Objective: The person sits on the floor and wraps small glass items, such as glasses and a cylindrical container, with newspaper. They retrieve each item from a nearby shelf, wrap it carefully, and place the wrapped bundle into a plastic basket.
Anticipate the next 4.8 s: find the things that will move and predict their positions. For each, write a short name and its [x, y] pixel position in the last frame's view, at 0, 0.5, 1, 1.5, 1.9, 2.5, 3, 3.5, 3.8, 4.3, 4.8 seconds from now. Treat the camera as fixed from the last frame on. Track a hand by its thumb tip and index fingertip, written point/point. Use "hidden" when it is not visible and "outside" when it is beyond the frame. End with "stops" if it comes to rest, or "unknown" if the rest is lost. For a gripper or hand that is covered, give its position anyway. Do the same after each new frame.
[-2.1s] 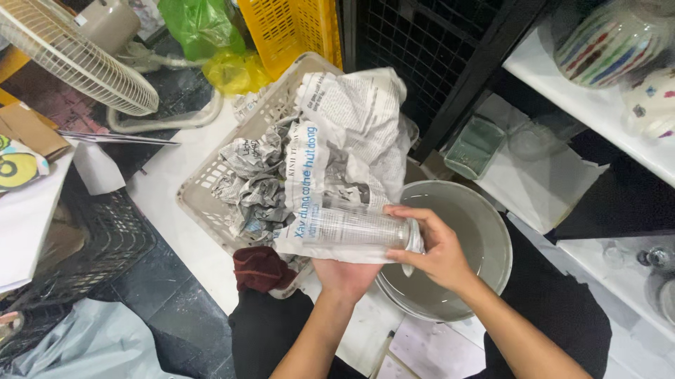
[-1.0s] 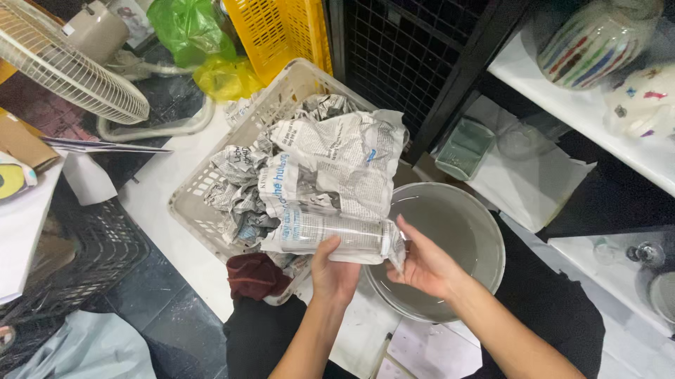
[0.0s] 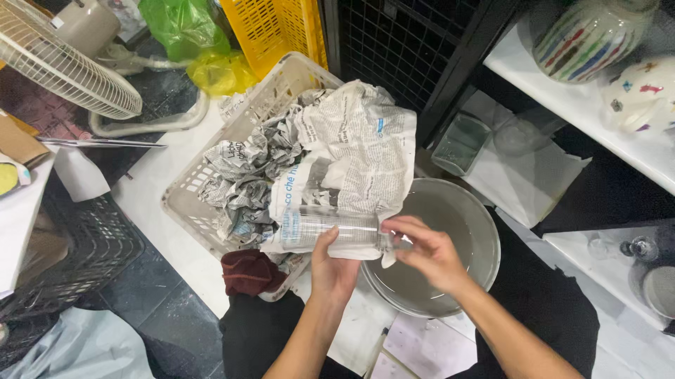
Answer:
clear cylindrical glass: [335, 231] [352, 239] [354, 236] [370, 233] [373, 228] [376, 220] [369, 220] [368, 218] [373, 223] [373, 228] [365, 236]
large newspaper sheet with blue headline: [346, 177] [356, 183] [360, 181] [373, 181] [374, 180] [373, 180] [372, 180] [372, 180] [373, 184] [364, 193] [360, 209]
left hand: [334, 231]/[342, 216] [346, 235]/[365, 228] [344, 241]/[360, 222] [349, 251]/[338, 219] [349, 240]/[310, 211] [339, 236]/[351, 218] [325, 230]/[338, 212] [322, 233]/[305, 218] [325, 231]/[317, 215] [329, 230]/[296, 205] [343, 239]/[332, 228]
right hand: [399, 256]/[385, 226] [368, 275]/[368, 243] [385, 239]/[384, 224] [410, 235]/[408, 217] [420, 223]/[432, 205] [423, 211]/[431, 212] [407, 225]/[414, 214] [412, 223]/[417, 214] [421, 221]/[424, 216] [415, 216]/[415, 216] [401, 220]/[400, 220]

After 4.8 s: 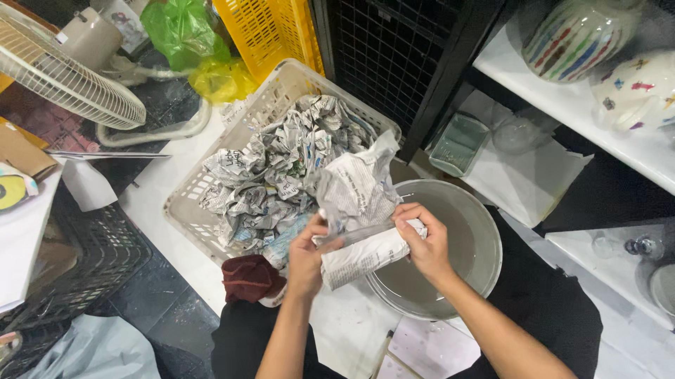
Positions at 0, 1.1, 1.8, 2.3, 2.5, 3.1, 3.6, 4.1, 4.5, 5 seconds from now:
large newspaper sheet with blue headline: [359, 213] [348, 215] [342, 208] [351, 209] [353, 215] [361, 226] [364, 229] [364, 235] [364, 240] [368, 243]
left hand: [342, 243]/[331, 232] [309, 263]/[326, 232] [335, 260]/[313, 215] [334, 267]/[321, 218] [343, 272]/[336, 231] [344, 246]/[338, 221] [338, 241]/[339, 223] [337, 238]/[341, 221] [337, 241]/[345, 228] [334, 241]/[346, 231]
right hand: [399, 223]/[399, 223] [398, 215]/[405, 204] [404, 229]/[398, 200] [382, 261]/[387, 215] [391, 259]/[394, 208] [399, 228]/[393, 209] [402, 232]/[394, 214] [402, 248]/[397, 214] [386, 288]/[389, 216] [386, 283]/[389, 234]

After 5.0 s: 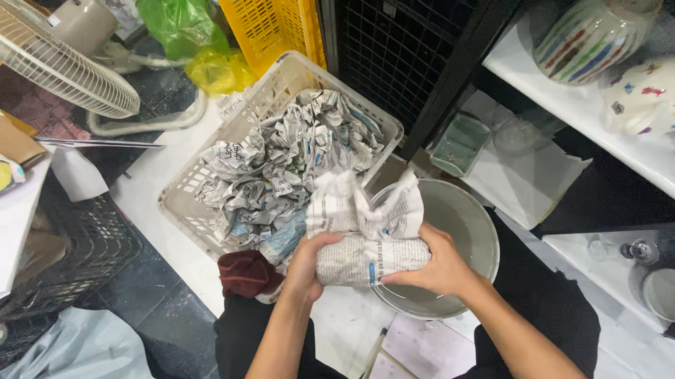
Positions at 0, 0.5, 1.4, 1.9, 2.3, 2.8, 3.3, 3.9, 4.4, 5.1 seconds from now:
large newspaper sheet with blue headline: [369, 240] [378, 229] [378, 236] [382, 228] [385, 237] [413, 259] [402, 274] [376, 246] [376, 253] [351, 243]
left hand: [335, 236]/[347, 227] [359, 263]/[338, 205] [364, 256]/[347, 207] [362, 255]/[347, 204] [360, 256]/[350, 211] [362, 280]/[363, 228] [379, 270]/[370, 238] [356, 239]/[358, 214] [361, 237]/[357, 214] [326, 221]/[342, 216]
right hand: [387, 280]/[392, 231] [400, 259]/[406, 207] [410, 234]/[430, 223] [423, 215]/[416, 204] [436, 232]/[410, 219] [427, 207]/[397, 212] [405, 311]/[384, 250] [380, 284]/[381, 222] [371, 266]/[376, 212] [359, 273]/[366, 245]

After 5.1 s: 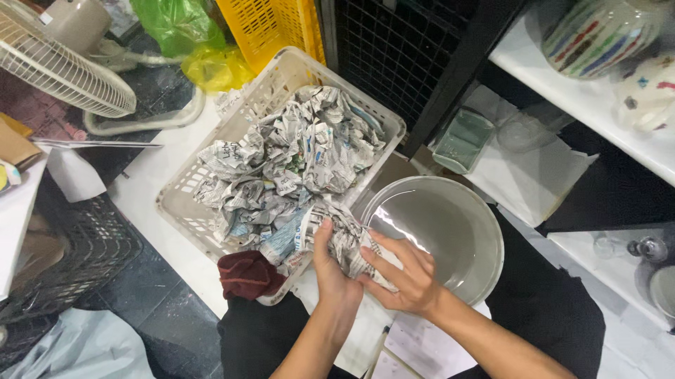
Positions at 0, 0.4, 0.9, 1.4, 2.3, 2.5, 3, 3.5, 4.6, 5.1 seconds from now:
large newspaper sheet with blue headline: [350, 244] [358, 236] [379, 229] [380, 239] [393, 274] [391, 274] [365, 243] [300, 205] [340, 201] [317, 207]
small torn newspaper sheet: hidden hidden hidden hidden hidden hidden hidden hidden [302, 148] [315, 151]
left hand: [325, 222]/[341, 217] [309, 228]/[322, 206] [343, 223]/[341, 209] [333, 227]/[345, 220] [412, 284]/[414, 258] [409, 277]/[411, 258] [383, 249]/[373, 200] [301, 226]/[306, 181] [352, 205]/[339, 185] [324, 179]/[319, 180]
right hand: [359, 275]/[365, 247] [387, 242]/[378, 223] [412, 205]/[411, 199] [418, 206]/[413, 214] [402, 223]/[393, 220] [397, 212]/[386, 211] [380, 197]/[381, 188] [318, 158]/[310, 161] [324, 159]/[322, 149] [330, 138]/[335, 139]

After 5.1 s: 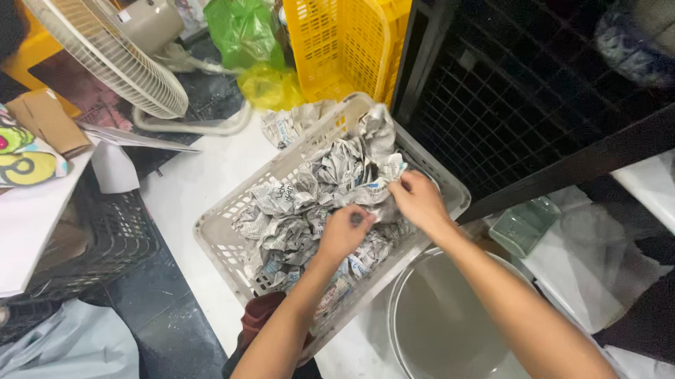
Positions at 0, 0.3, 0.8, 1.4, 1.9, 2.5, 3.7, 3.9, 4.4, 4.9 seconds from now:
small torn newspaper sheet: [369, 189] [377, 192] [400, 241] [432, 257] [487, 266] [462, 247] outside outside outside outside
left hand: [373, 221]/[367, 219] [358, 211]/[340, 209] [373, 255]/[366, 222] [380, 251]/[361, 213] [430, 326]/[439, 315] [426, 321]/[430, 319] outside outside outside outside
right hand: [391, 183]/[394, 183] [406, 187]/[407, 197] [421, 236]/[422, 209] [484, 276]/[482, 254] [565, 288]/[565, 257] [471, 291]/[488, 254] outside outside outside outside

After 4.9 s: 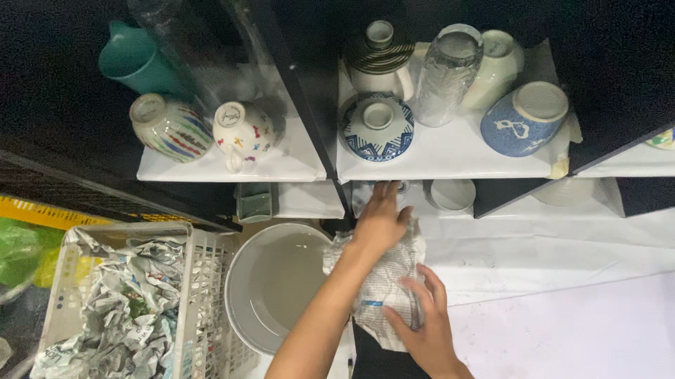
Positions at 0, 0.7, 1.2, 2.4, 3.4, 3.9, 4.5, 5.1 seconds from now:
small torn newspaper sheet: [388, 279] [391, 277] [371, 275] [163, 287] [182, 289] [157, 296] [163, 297] [176, 292]
small clear stemmed glass: [389, 191] [389, 193] [363, 242] hidden [217, 306] [202, 310] [213, 313] [214, 316]
left hand: [411, 207]/[396, 177] [403, 190]/[389, 174] [365, 252]/[367, 236] [206, 319]/[176, 297] [198, 327]/[191, 301] [180, 327]/[168, 300] [187, 329]/[189, 302] [188, 343]/[189, 307]
right hand: [386, 310]/[403, 280] [386, 311]/[404, 278] [377, 297]/[385, 251] [222, 296]/[219, 290] [211, 297]/[211, 283] [217, 290]/[199, 283] [223, 319]/[207, 294] [224, 300]/[224, 292]

